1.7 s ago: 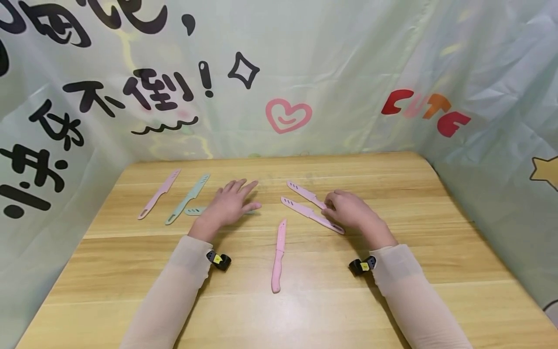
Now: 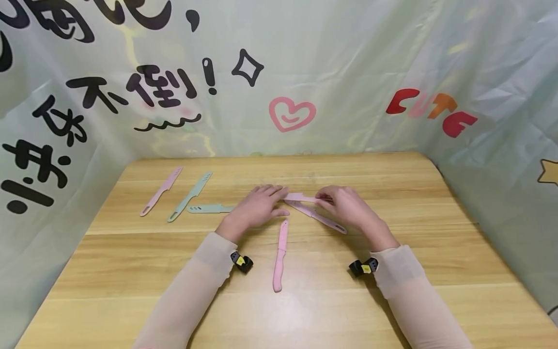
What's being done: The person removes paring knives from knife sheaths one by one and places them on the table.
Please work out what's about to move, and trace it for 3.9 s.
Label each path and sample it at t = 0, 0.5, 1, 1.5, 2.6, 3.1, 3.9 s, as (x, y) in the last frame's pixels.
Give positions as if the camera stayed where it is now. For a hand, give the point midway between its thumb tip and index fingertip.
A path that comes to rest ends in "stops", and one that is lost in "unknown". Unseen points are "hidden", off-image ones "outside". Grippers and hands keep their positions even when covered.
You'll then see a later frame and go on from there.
right hand: (320, 201) (314, 204) (309, 202) (305, 203) stops

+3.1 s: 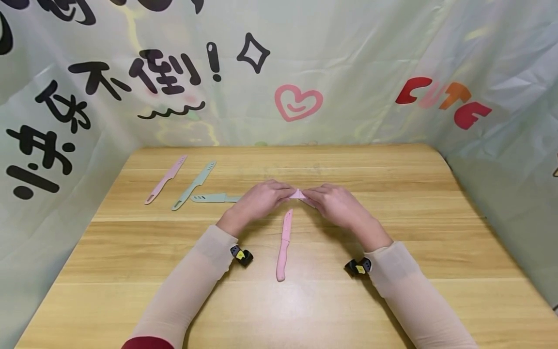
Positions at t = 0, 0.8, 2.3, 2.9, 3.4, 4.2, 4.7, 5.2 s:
pink-handled paring knife: (302, 196) (302, 195) (306, 187) (306, 185) (308, 184) (310, 184) stops
pink slotted knife sheath: (294, 196) (293, 195) (291, 186) (289, 184) (288, 183) (285, 182) stops
right hand: (308, 198) (309, 197) (317, 192) (320, 190) (319, 189) (321, 188) stops

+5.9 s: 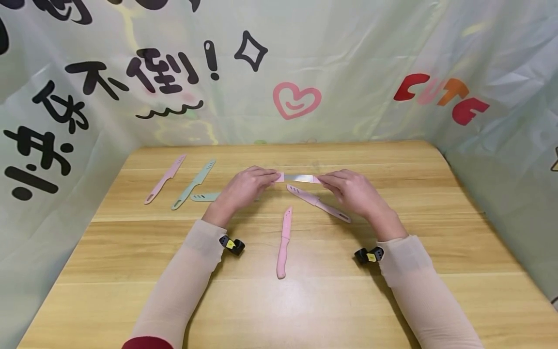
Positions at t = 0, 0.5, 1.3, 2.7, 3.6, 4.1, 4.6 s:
pink-handled paring knife: (314, 179) (316, 178) (322, 175) (350, 164) (378, 171) (380, 175) (380, 177)
right hand: (326, 183) (328, 182) (334, 179) (362, 170) (388, 174) (392, 177) (390, 181)

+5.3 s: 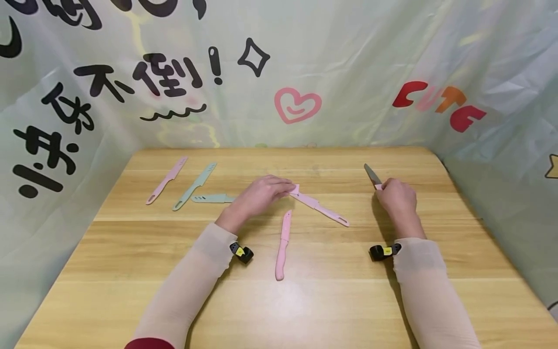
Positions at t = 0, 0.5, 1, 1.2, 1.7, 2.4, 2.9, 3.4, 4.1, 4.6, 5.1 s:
pink slotted knife sheath: (295, 189) (311, 186) (325, 184) (332, 182) (345, 187) (366, 193) (374, 198) (372, 203) (369, 198) (366, 193) (366, 193)
left hand: (296, 192) (312, 186) (329, 184) (335, 183) (347, 187) (370, 197) (384, 202) (375, 211) (364, 197) (346, 193) (336, 191)
right hand: (387, 190) (384, 192) (383, 195) (383, 195) (384, 196) (384, 196) (384, 196) (384, 196) (385, 195) (380, 185) (363, 187)

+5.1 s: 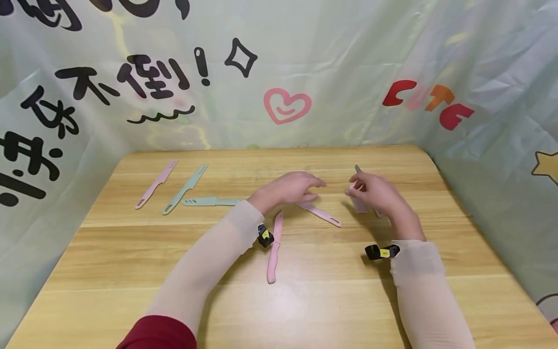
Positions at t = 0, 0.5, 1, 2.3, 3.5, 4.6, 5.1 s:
pink-handled paring knife: (313, 209) (313, 209) (313, 209) (303, 207) (274, 195) (267, 192) (263, 195)
pink slotted knife sheath: (304, 205) (304, 205) (304, 205) (299, 203) (286, 187) (283, 190) (282, 190)
left hand: (327, 192) (316, 194) (310, 204) (306, 203) (292, 188) (287, 191) (287, 191)
right hand: (354, 187) (339, 194) (326, 209) (324, 208) (305, 188) (300, 191) (300, 193)

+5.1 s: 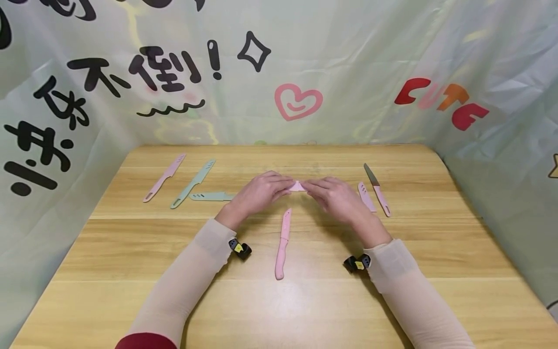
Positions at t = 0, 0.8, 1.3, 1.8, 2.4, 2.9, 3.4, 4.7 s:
pink-handled paring knife: (302, 187) (302, 188) (303, 187) (304, 185) (306, 184) (307, 183) (309, 182) (315, 181)
pink slotted knife sheath: (294, 187) (294, 188) (293, 187) (292, 186) (291, 184) (289, 182) (288, 181) (285, 179)
right hand: (310, 190) (311, 191) (313, 190) (316, 189) (318, 189) (318, 188) (320, 186) (325, 185)

